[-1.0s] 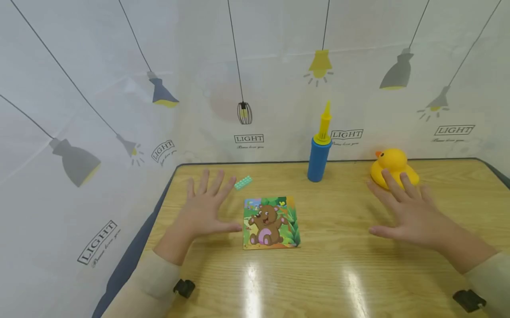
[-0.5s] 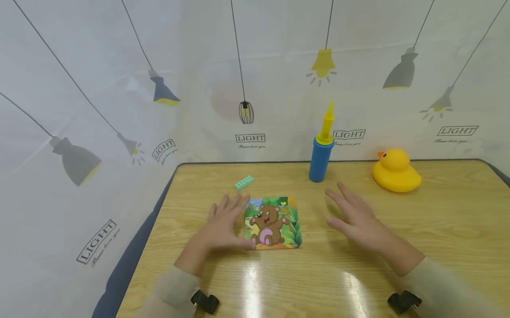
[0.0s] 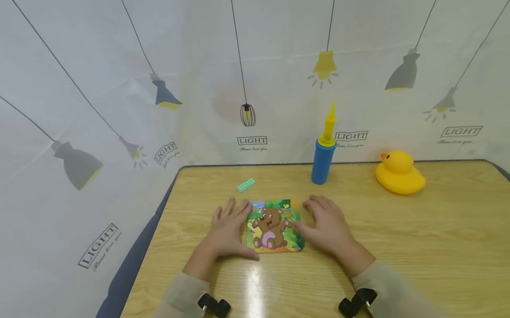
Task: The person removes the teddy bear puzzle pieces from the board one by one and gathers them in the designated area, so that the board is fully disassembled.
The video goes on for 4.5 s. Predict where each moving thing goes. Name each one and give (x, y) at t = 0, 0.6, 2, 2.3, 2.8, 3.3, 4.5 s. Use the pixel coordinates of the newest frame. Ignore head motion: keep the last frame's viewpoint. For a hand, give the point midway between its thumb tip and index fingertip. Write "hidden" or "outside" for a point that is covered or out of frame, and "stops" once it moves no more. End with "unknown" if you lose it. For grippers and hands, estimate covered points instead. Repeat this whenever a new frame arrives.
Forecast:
right hand: (297, 209) (276, 205) (262, 208) (262, 208) (261, 207) (263, 207) (272, 214)

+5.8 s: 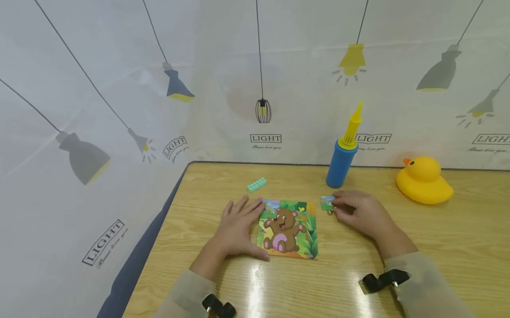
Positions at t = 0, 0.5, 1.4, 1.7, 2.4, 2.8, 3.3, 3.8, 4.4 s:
right hand: (330, 204) (329, 204) (329, 203) (322, 201) (288, 210) stops

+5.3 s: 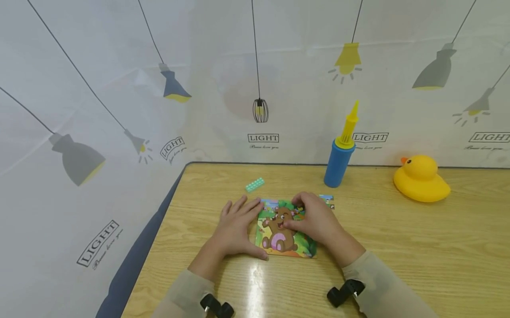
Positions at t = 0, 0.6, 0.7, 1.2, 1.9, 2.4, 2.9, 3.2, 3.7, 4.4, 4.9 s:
bear head puzzle piece: (284, 208) (285, 208) (285, 207) (285, 208) (302, 209) (326, 208) (358, 201) stops
right hand: (287, 210) (287, 207) (287, 207) (286, 206) (304, 207) (328, 203) (359, 199) (355, 200) (354, 200) (355, 197) (345, 197)

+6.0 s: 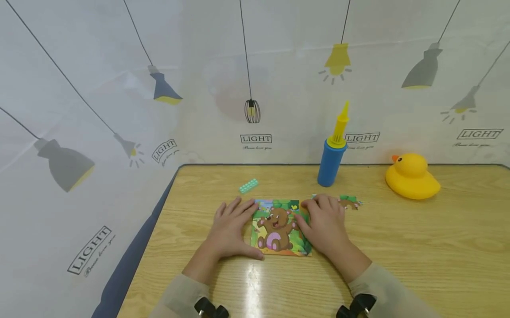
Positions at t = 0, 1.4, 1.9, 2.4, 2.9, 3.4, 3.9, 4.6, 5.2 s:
green and orange corner puzzle piece: (297, 208) (297, 208) (297, 207) (296, 208) (297, 209) (299, 206) (313, 204) (348, 203) (372, 201)
right hand: (298, 208) (295, 211) (295, 210) (294, 207) (292, 209) (294, 207) (310, 204) (342, 204) (365, 201)

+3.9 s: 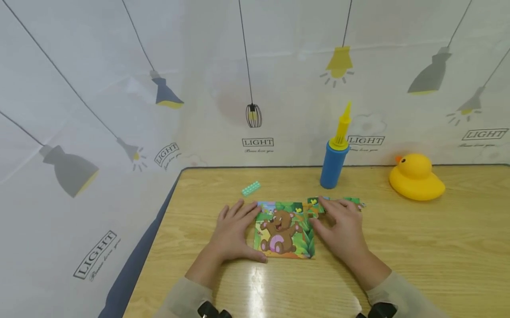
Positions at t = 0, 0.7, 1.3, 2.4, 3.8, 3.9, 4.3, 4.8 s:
green and orange corner puzzle piece: (316, 207) (350, 205) (375, 202) (383, 206) stops
right hand: (313, 206) (345, 206) (368, 203) (377, 202) (376, 200) (373, 201) (352, 205) (318, 212)

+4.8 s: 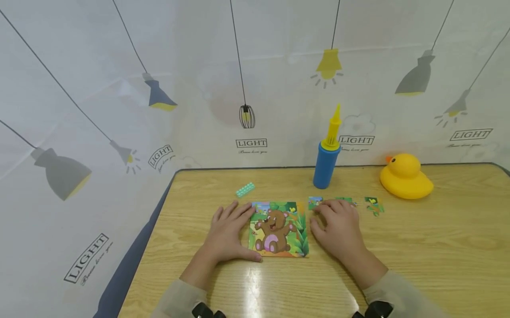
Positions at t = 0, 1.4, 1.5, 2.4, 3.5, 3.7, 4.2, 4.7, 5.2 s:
right hand: (311, 212) (264, 225) (265, 225) (265, 226) (265, 224) (264, 224) (263, 222) (266, 218) (270, 220)

